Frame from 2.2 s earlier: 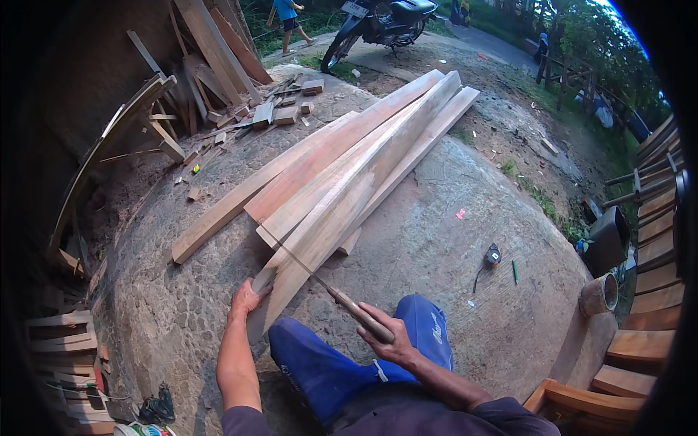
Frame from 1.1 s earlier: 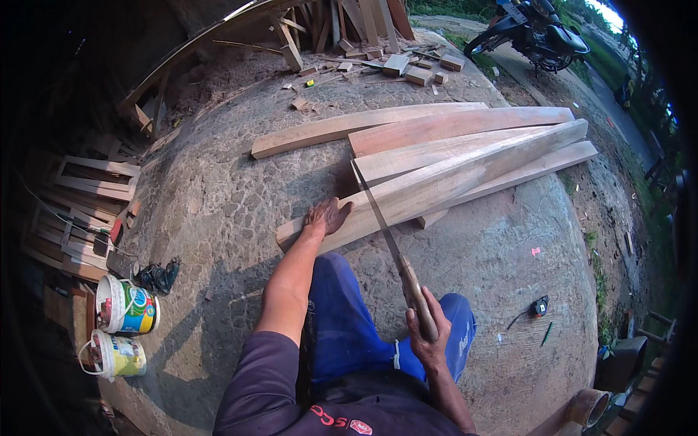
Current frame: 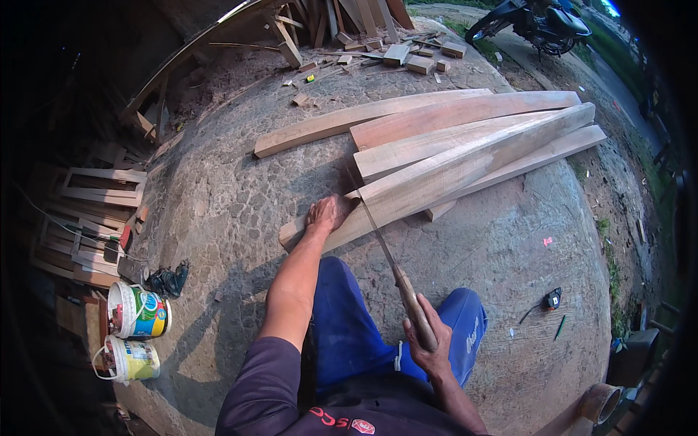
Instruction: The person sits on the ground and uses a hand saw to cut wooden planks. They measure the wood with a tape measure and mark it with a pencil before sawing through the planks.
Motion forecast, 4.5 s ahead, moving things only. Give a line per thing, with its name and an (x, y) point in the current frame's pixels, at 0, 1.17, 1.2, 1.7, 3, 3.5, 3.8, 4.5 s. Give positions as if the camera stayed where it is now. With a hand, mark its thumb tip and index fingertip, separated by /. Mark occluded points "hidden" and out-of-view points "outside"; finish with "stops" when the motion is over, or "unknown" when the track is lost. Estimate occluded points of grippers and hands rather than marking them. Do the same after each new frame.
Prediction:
hand saw with wooden handle: (394, 268) (398, 279) (389, 262) (396, 273) (367, 201) (361, 194) (398, 283) (362, 193)
left hand: (343, 206)/(335, 203) (352, 230)/(333, 205) (353, 230)/(332, 204) (353, 227)/(332, 204) (355, 230)/(336, 207) (354, 231)/(335, 208) (352, 227)/(333, 204) (356, 233)/(334, 203)
right hand: (401, 316)/(418, 289) (406, 321)/(421, 293) (399, 304)/(414, 275) (408, 324)/(421, 297) (372, 244)/(383, 220) (369, 236)/(380, 213) (409, 330)/(421, 300) (371, 236)/(380, 210)

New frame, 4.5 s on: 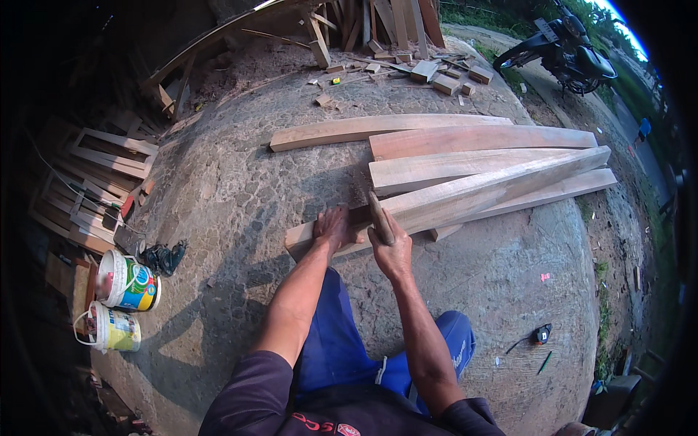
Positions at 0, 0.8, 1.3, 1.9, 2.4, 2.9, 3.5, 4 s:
hand saw with wooden handle: (374, 203) (404, 315) (403, 310) (405, 311) (398, 324) (404, 333) (402, 308) (406, 315)
left hand: (361, 242)/(343, 208) (359, 235)/(343, 212) (360, 238)/(344, 213) (359, 239)/(343, 211) (348, 230)/(335, 209) stops
right hand: (376, 247)/(389, 223) (405, 362)/(420, 334) (407, 360)/(422, 332) (408, 359)/(423, 329) (393, 373)/(413, 343) (399, 375)/(419, 345) (403, 355)/(418, 327) (408, 362)/(421, 334)

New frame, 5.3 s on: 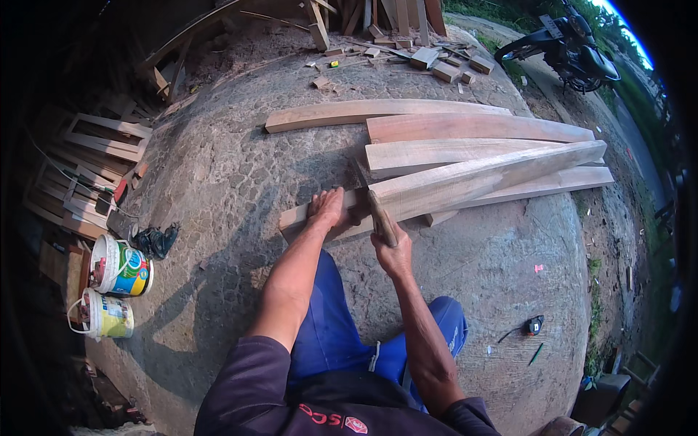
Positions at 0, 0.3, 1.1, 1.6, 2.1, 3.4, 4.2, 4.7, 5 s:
hand saw with wooden handle: (373, 201) (395, 283) (381, 230) (376, 214) (373, 201) (402, 310) (370, 205) (366, 199) (391, 294)
right hand: (378, 252)/(389, 225) (397, 326)/(411, 298) (385, 288)/(398, 259) (381, 263)/(391, 236) (377, 251)/(388, 224) (403, 357)/(415, 329) (371, 256)/(383, 229) (367, 247)/(379, 222) (392, 344)/(409, 312)

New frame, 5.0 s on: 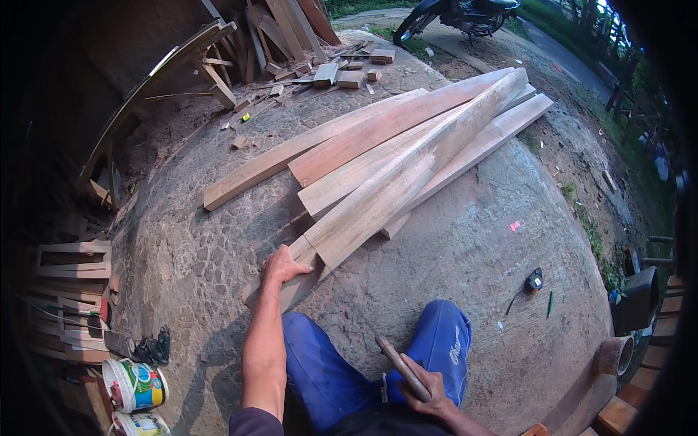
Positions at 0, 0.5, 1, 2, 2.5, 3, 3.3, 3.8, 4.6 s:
hand saw with wooden handle: (371, 329) (388, 335) (393, 341) (385, 338) (378, 334) (372, 322) (323, 260) (326, 264) (386, 333)
long pale wooden plank: (395, 177) (387, 189) (388, 186) (393, 188) (397, 185) (400, 181) (403, 179) (399, 179) (393, 184)
right hand: (393, 373)/(395, 338) (413, 379)/(409, 350) (417, 383)/(415, 354) (406, 382)/(406, 350) (401, 380)/(403, 347) (395, 369)/(396, 336) (346, 305)/(346, 276) (351, 314)/(351, 284) (407, 373)/(405, 344)

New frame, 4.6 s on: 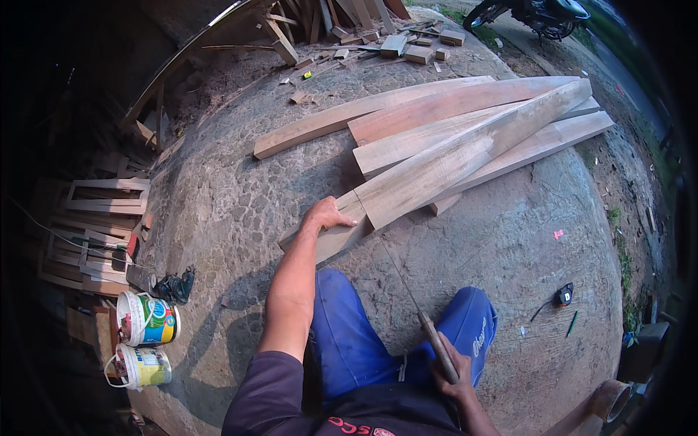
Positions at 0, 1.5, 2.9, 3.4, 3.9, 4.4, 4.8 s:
hand saw with wooden handle: (418, 308) (390, 255) (370, 227) (379, 235) (426, 245) (472, 236) (487, 220)
long pale wooden plank: (456, 158) (458, 159) (460, 159) (477, 134) stops
short wooden offcut block: hidden hidden hidden (328, 239) (316, 223) (332, 260) (248, 223)
left hand: (354, 226)/(336, 209) (354, 230)/(334, 208) (357, 236)/(335, 214) (356, 237)/(332, 218) (323, 247)/(295, 215) (358, 268)/(369, 244) (254, 222)/(254, 188)
right hand: (428, 355)/(434, 323) (405, 308)/(412, 275) (389, 275)/(391, 245) (395, 285)/(398, 256) (447, 327)/(463, 297) (479, 309)/(492, 286) (494, 299)/(499, 289)

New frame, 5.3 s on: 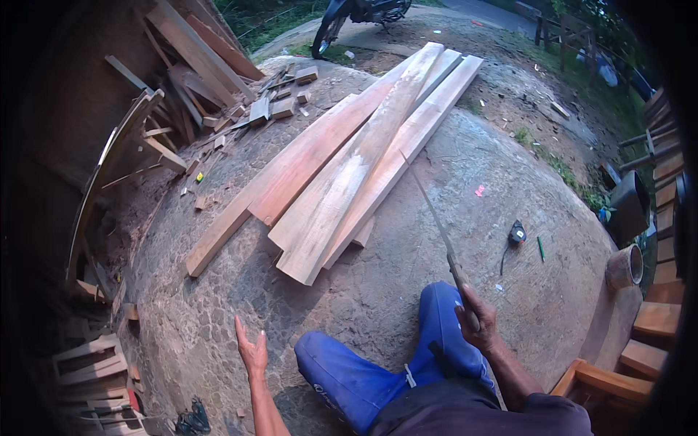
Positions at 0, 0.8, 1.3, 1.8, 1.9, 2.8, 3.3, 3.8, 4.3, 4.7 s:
hand saw with wooden handle: (447, 249) (541, 305) (542, 325) (548, 311) stops
left hand: (258, 334)/(233, 316) (390, 329)/(386, 310) (351, 327)/(340, 314) (357, 373)/(359, 356) (364, 377)/(360, 366) (542, 390)/(515, 369) (561, 281)/(536, 277) (585, 211)/(570, 212) (595, 195)/(579, 201) (672, 214)/(659, 208)
right hand: (460, 307)/(465, 285) (507, 357)/(508, 340) (493, 389)/(506, 364) (486, 383)/(499, 368) (481, 371)/(490, 359) outside/(549, 434) unknown

